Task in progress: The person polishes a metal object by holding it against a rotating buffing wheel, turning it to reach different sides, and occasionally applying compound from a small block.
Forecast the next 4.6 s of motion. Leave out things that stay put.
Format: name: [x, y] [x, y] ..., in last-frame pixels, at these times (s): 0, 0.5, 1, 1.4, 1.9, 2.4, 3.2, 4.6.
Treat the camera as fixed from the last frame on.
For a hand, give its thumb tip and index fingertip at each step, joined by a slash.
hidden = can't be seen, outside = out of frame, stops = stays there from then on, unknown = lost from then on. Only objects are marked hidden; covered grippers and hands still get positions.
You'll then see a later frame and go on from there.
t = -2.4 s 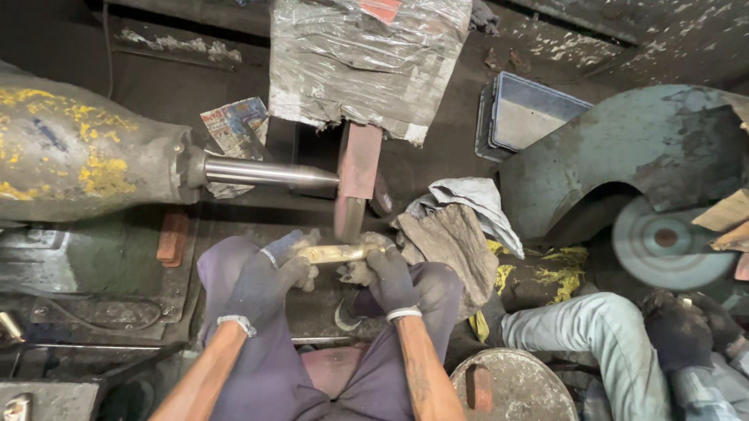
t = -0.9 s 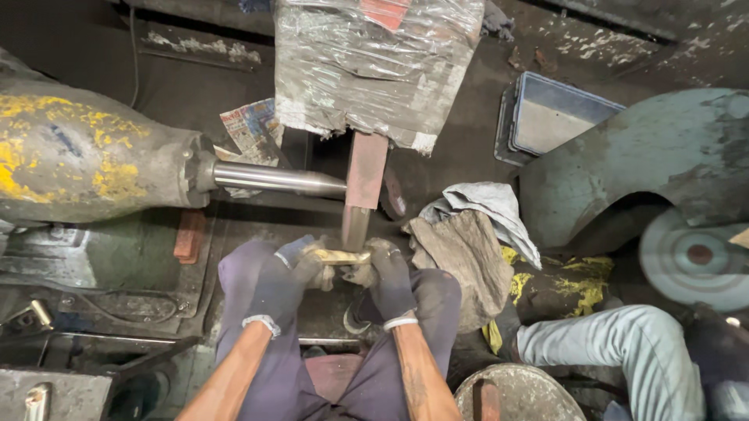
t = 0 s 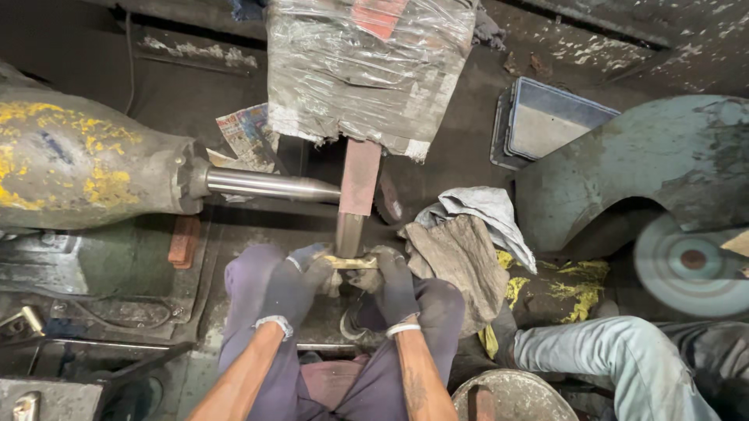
brass door handle: [349, 262] [341, 261] [361, 273] [379, 358] [376, 307] [377, 274] [375, 268] [375, 414]
left hand: [325, 263]/[325, 255] [319, 263]/[317, 254] [323, 267]/[334, 264] [320, 321]/[345, 295] [328, 279]/[347, 272] [331, 259]/[346, 257] [332, 249]/[346, 250] [390, 346]/[405, 326]
right hand: [381, 256]/[371, 252] [377, 254]/[367, 250] [395, 288]/[394, 269] [397, 402]/[435, 342] [398, 342]/[406, 305] [395, 295]/[397, 261] [389, 280]/[390, 259] outside

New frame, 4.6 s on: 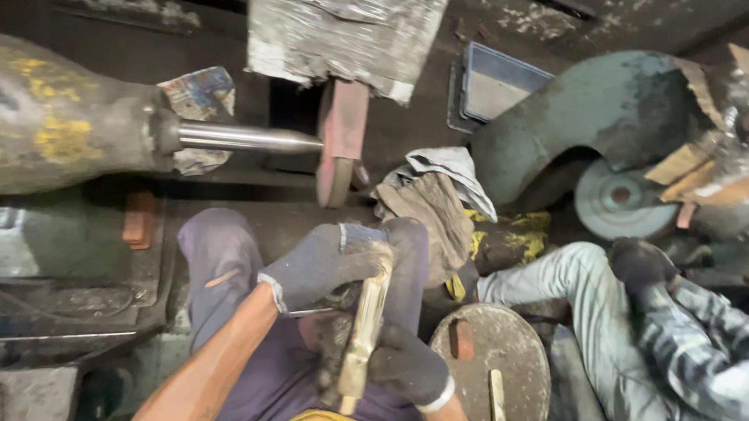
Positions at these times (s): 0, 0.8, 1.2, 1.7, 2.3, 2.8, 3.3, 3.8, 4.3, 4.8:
brass door handle: [366, 327] [329, 267] [313, 250] [322, 221] [322, 217] [327, 234] [341, 242] [331, 220] [319, 214] [326, 216]
reddish-brown polishing compound block: [461, 338] [471, 359] [475, 330] [342, 241] [338, 229] [474, 299] [463, 347] stops
left hand: [378, 263]/[388, 250] [298, 264]/[299, 251] [275, 244]/[285, 232] [284, 213]/[293, 208] [286, 207]/[297, 203] [282, 214]/[300, 210] [291, 219]/[316, 217] [287, 202]/[302, 211] [274, 199]/[289, 204] [286, 198]/[295, 206]
right hand: [370, 367]/[341, 346] [449, 367]/[466, 366] [469, 340]/[478, 325] [338, 253]/[338, 237] [330, 236]/[334, 224] [452, 286]/[450, 272] [390, 271]/[394, 245] [367, 232]/[371, 219] [353, 225]/[353, 214] [362, 224]/[361, 218]

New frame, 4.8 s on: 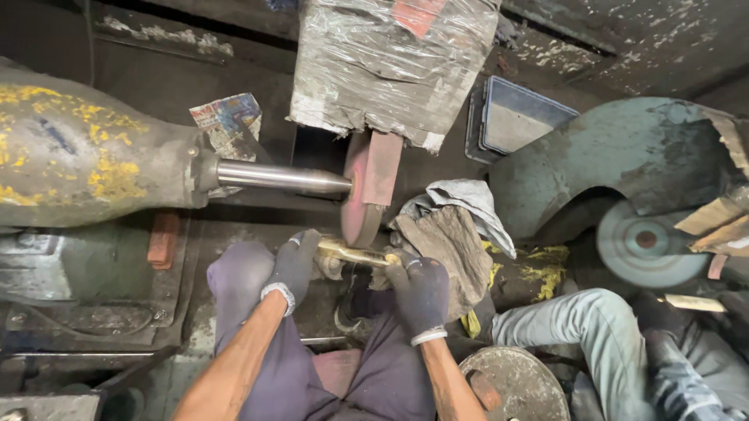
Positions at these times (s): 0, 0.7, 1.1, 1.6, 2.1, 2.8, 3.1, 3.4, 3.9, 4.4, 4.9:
brass door handle: [353, 254] [354, 252] [347, 251] [356, 254] [356, 248] [346, 264] [347, 312] [333, 295] [339, 253] [345, 252] [348, 249]
left hand: [314, 233]/[320, 238] [315, 230]/[319, 232] [306, 226]/[315, 237] [317, 228]/[322, 236] [316, 225]/[322, 234] [302, 237]/[324, 247] [293, 308]/[304, 276] [291, 305]/[295, 273] [311, 253]/[314, 232] [318, 248]/[320, 230] [322, 243]/[323, 232]
right hand: [392, 268]/[391, 260] [392, 266]/[392, 258] [388, 269]/[384, 263] [395, 269]/[394, 263] [395, 266]/[393, 258] [379, 292]/[376, 278] [397, 326]/[402, 294] [381, 302]/[376, 280] [371, 262]/[360, 255] stops

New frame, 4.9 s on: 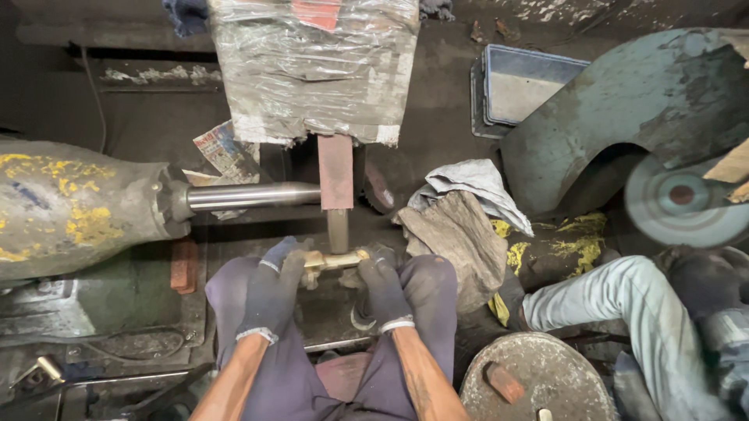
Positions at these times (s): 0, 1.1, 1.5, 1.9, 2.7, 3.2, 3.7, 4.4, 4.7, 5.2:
brass door handle: [332, 260] [323, 260] [324, 263] [320, 265] [316, 267] [374, 336] [363, 376] [356, 294] [356, 281] [351, 271]
left hand: [298, 259]/[301, 247] [293, 256]/[300, 255] [294, 255]/[304, 260] [285, 260]/[290, 262] [286, 256]/[298, 268] [334, 382]/[338, 357] [325, 328]/[349, 302] [328, 261]/[342, 267] [330, 254]/[343, 256] [328, 253]/[340, 258]
right hand: [364, 263]/[354, 259] [355, 260]/[342, 259] [356, 255]/[342, 260] [353, 258]/[340, 265] [353, 266]/[348, 266] [373, 376]/[358, 357] outside/[362, 370] [349, 314]/[345, 307] [346, 293]/[347, 295] [342, 276]/[338, 278]

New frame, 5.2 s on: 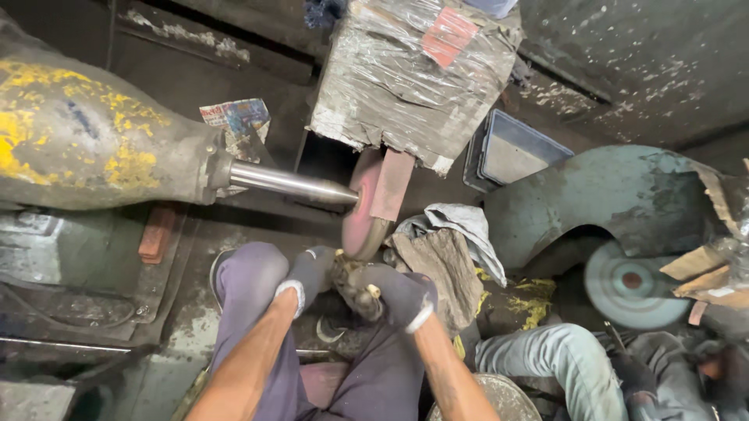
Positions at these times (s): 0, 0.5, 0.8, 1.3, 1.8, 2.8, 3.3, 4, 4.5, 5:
brass door handle: [356, 274] [360, 373] [362, 376] [348, 302] [353, 282] [364, 382] [375, 398] [363, 299] [367, 268] [352, 260]
left hand: [333, 250]/[341, 258] [353, 314]/[371, 294] [362, 318]/[379, 309] [348, 262]/[359, 268] [344, 256]/[350, 257] [358, 322]/[378, 315] [371, 333]/[390, 330] [309, 291]/[325, 273] [322, 257]/[326, 266] [309, 248]/[315, 256]
right hand: [356, 277]/[350, 278] outside/[337, 371] outside/[335, 375] [353, 311]/[335, 299] [361, 285]/[339, 272] [336, 405]/[324, 383] outside/[348, 387] [388, 316]/[385, 299] [390, 278]/[391, 262] [378, 278]/[373, 267]

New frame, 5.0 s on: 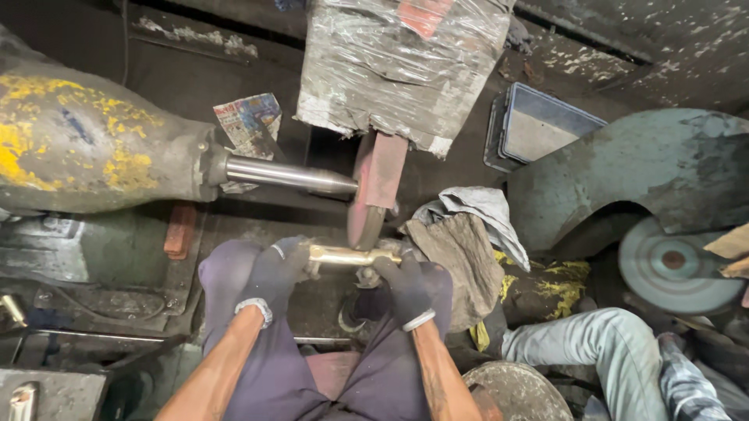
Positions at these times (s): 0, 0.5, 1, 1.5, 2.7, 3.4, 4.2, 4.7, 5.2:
brass door handle: [355, 256] [357, 255] [362, 258] [372, 256] [354, 254] [368, 265] [348, 257] [360, 357] [356, 396]
left hand: [310, 246]/[316, 254] [322, 240]/[331, 252] [324, 246]/[329, 258] [333, 243]/[337, 251] [313, 241]/[315, 245] [327, 251]/[335, 261] [310, 242]/[314, 252] [336, 286]/[358, 281] [353, 310]/[369, 304]
right hand: [383, 273]/[378, 263] [395, 268]/[391, 256] [397, 256]/[397, 247] [408, 250]/[404, 246] [389, 252]/[385, 246] [397, 272]/[396, 269] [382, 259]/[382, 255] [362, 420]/[348, 382] outside

